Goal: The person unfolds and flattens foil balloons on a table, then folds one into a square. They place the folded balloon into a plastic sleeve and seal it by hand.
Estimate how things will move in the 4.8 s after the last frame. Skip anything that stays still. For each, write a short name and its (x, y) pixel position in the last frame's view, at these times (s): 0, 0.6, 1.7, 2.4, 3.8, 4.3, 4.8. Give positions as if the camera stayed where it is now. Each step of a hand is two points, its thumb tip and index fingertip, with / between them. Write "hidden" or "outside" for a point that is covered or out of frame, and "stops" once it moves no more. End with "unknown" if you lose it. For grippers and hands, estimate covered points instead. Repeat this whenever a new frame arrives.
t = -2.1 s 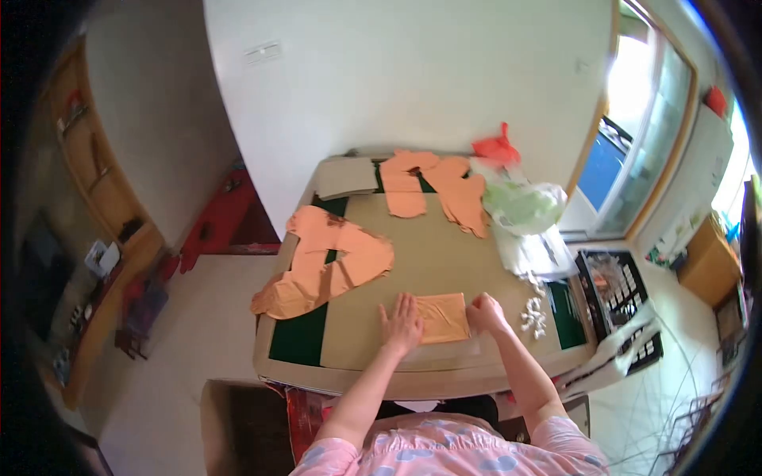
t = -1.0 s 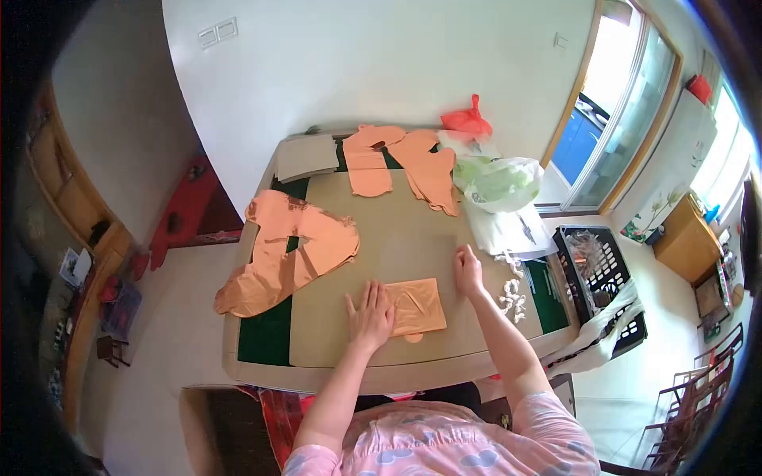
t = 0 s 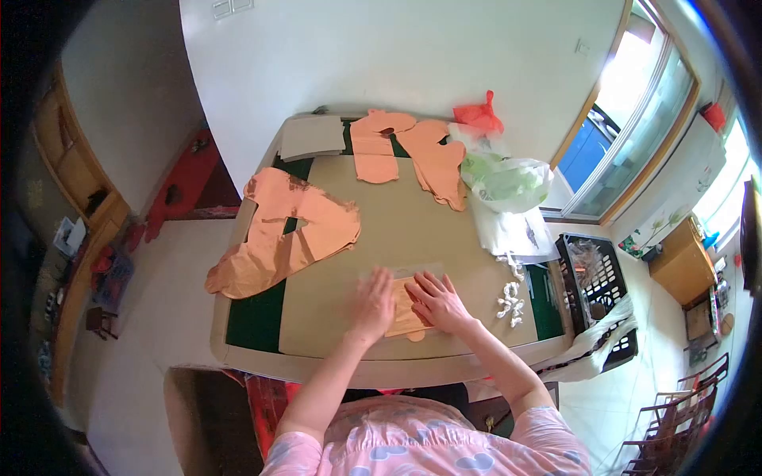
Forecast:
folded rose-gold foil balloon: (405, 306) (407, 306) (409, 298) (408, 299) (410, 293) stops
left hand: (393, 295)/(387, 273) (405, 306)/(389, 276) (411, 313)/(412, 291) (408, 309)/(411, 290) (406, 303)/(409, 286) stops
right hand: (415, 306)/(411, 284) (414, 305)/(411, 284) (449, 342)/(432, 328) (445, 351)/(421, 338) (422, 332)/(416, 319) (418, 304)/(421, 299) (408, 322)/(406, 300)

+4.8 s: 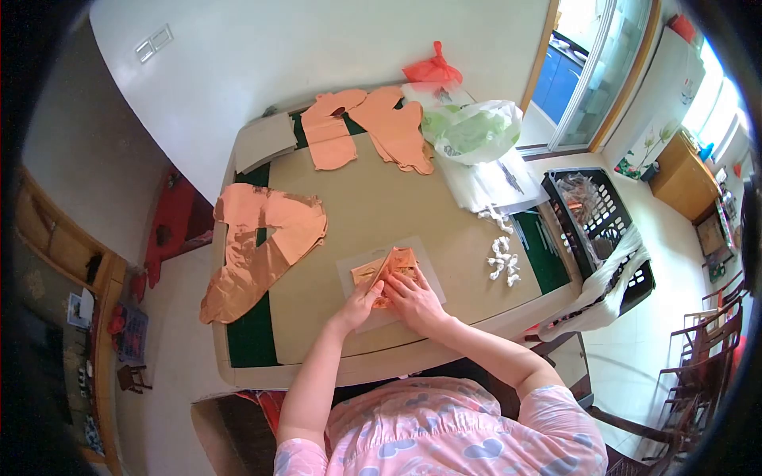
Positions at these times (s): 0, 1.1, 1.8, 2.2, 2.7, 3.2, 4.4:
folded rose-gold foil balloon: (386, 274) (395, 280) (394, 280) (394, 281) (393, 282) (394, 281) (460, 298)
grey cardboard backing card: (388, 277) (388, 277) (388, 277) (388, 277) (387, 282) (387, 281) (458, 297)
clear plastic sleeve with printed warning: hidden (503, 179) (478, 173) (397, 192) (398, 191) (398, 191) (362, 245)
left hand: (382, 283)/(387, 271) (406, 311)/(397, 278) (407, 310)/(397, 278) (405, 310)/(396, 280) (404, 311)/(396, 281) (405, 310)/(397, 279) (385, 286)/(376, 267)
right hand: (395, 306)/(387, 284) (494, 199)/(504, 190) (472, 189)/(474, 188) (412, 215)/(411, 212) (396, 243)/(401, 239) (414, 254)/(418, 245) (485, 279)/(487, 258)

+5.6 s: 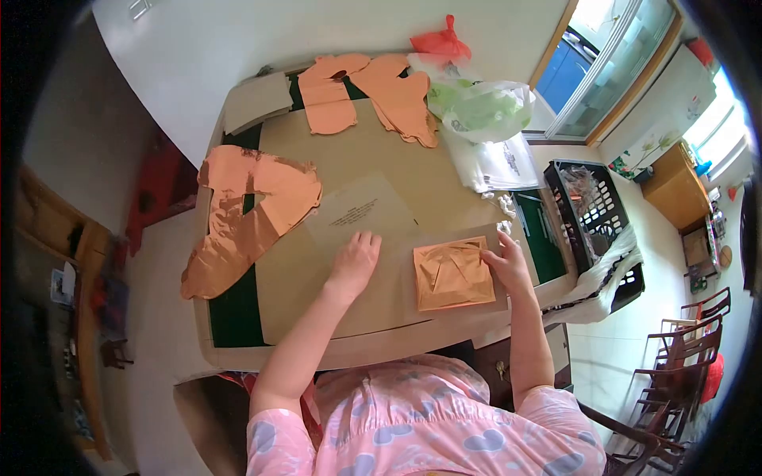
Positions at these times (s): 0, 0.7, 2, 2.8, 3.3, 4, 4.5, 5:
folded rose-gold foil balloon: (454, 274) (441, 275) (410, 285) (398, 266) (396, 245) (388, 241) (386, 237) (390, 244)
grey cardboard backing card: (455, 274) (444, 275) (412, 290) (398, 264) (393, 241) (385, 244) (385, 242) (389, 247)
clear plastic sleeve with printed warning: (360, 217) (360, 218) (376, 224) (388, 213) (392, 218) (389, 228) (385, 241) (389, 247)
left hand: (369, 252)/(370, 247) (371, 244)/(371, 238) (390, 261)/(390, 255) (338, 240)/(335, 227) (377, 259)/(379, 242) (383, 267)/(392, 261) (408, 296)/(414, 295) (403, 328)/(403, 309)
right hand: (481, 252)/(485, 232) (468, 255)/(474, 229) (452, 321)/(453, 273) (429, 296)/(411, 272) (423, 278)/(409, 261) (408, 283)/(397, 266) (407, 277)/(402, 269) (418, 291)/(413, 271)

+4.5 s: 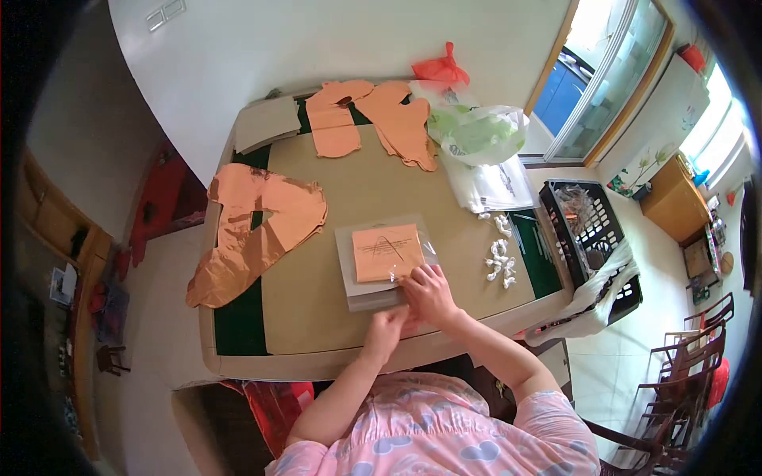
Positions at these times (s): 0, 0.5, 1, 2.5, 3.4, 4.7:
folded rose-gold foil balloon: (387, 253) (391, 260) (395, 271) (396, 272) (398, 266) (399, 264)
grey cardboard backing card: (386, 258) (390, 264) (392, 273) (392, 273) (393, 268) (394, 264)
small white ribbon bundle: hidden hidden (507, 280) (508, 280) hidden (406, 294)
left hand: (407, 310)/(413, 310) (402, 341)/(402, 323) (403, 317)/(404, 297) (397, 309)/(406, 284) (390, 289)/(398, 270) (388, 289)/(396, 275)
right hand: (407, 292)/(402, 284) (417, 305)/(412, 286) (434, 309)/(430, 296) (501, 287)/(506, 289) (393, 319)/(392, 294) (407, 337)/(400, 316)

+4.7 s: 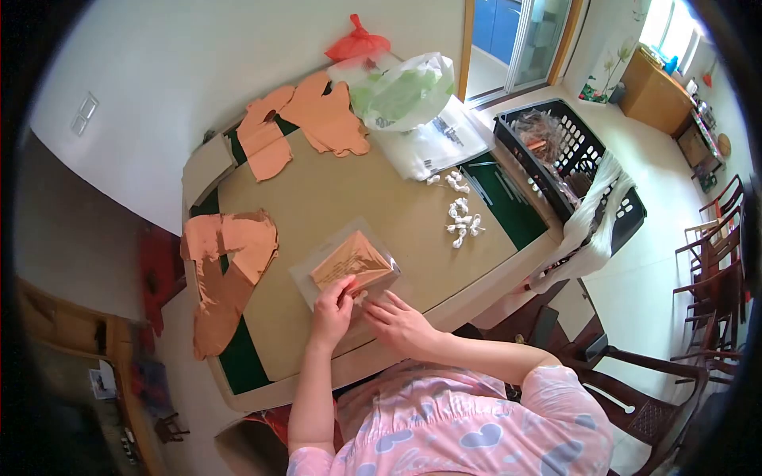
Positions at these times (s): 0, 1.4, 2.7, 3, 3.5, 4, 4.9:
grey cardboard backing card: (348, 265) (346, 267) (349, 276) (347, 278) (345, 281) stops
clear plastic sleeve with printed warning: (346, 263) (345, 265) (346, 274) stops
thin clear plastic straw: hidden hidden (506, 188) (506, 187) (505, 184) (361, 330) (334, 333)
left hand: (347, 293)/(350, 277) (344, 291)/(348, 276) (363, 308)/(359, 291) (358, 313)/(359, 295) (343, 325)/(329, 304) (336, 329)/(324, 316) (346, 339)/(326, 316)
right hand: (382, 334)/(368, 316) (375, 331)/(363, 307) (515, 204)/(518, 203) (511, 201)/(519, 201) (509, 194)/(513, 194) (376, 333)/(382, 331) (358, 322)/(351, 318)

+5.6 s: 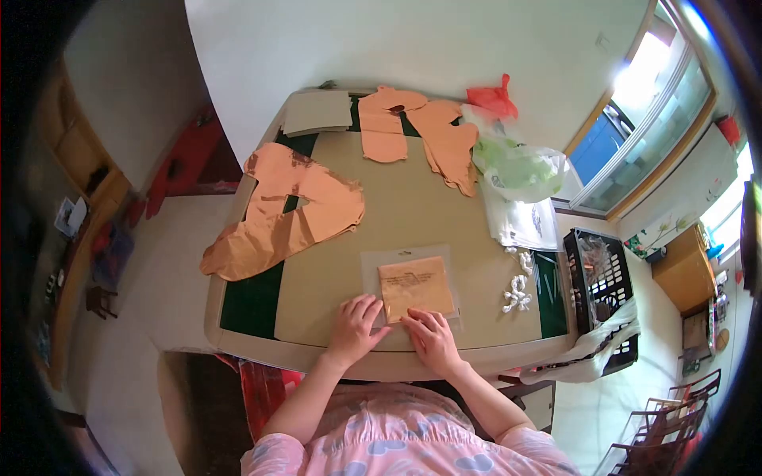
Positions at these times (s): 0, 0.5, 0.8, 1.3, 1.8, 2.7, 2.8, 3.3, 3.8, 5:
left hand: (386, 328)/(380, 303) (383, 325)/(383, 300) (383, 325)/(385, 303) (379, 324)/(381, 301) (449, 331)/(451, 323) (198, 287)/(200, 276) (162, 287)/(169, 277) (321, 312)/(319, 298) (384, 327)/(381, 317) (378, 308)/(380, 303)
right hand: (414, 335)/(404, 319) (416, 340)/(402, 322) (431, 330)/(429, 315) (461, 315)/(466, 314) (460, 312)/(460, 315) (466, 314)/(468, 310) (465, 315)/(466, 310) (463, 332)/(461, 315) (463, 319)/(466, 316) (474, 314)/(476, 299)

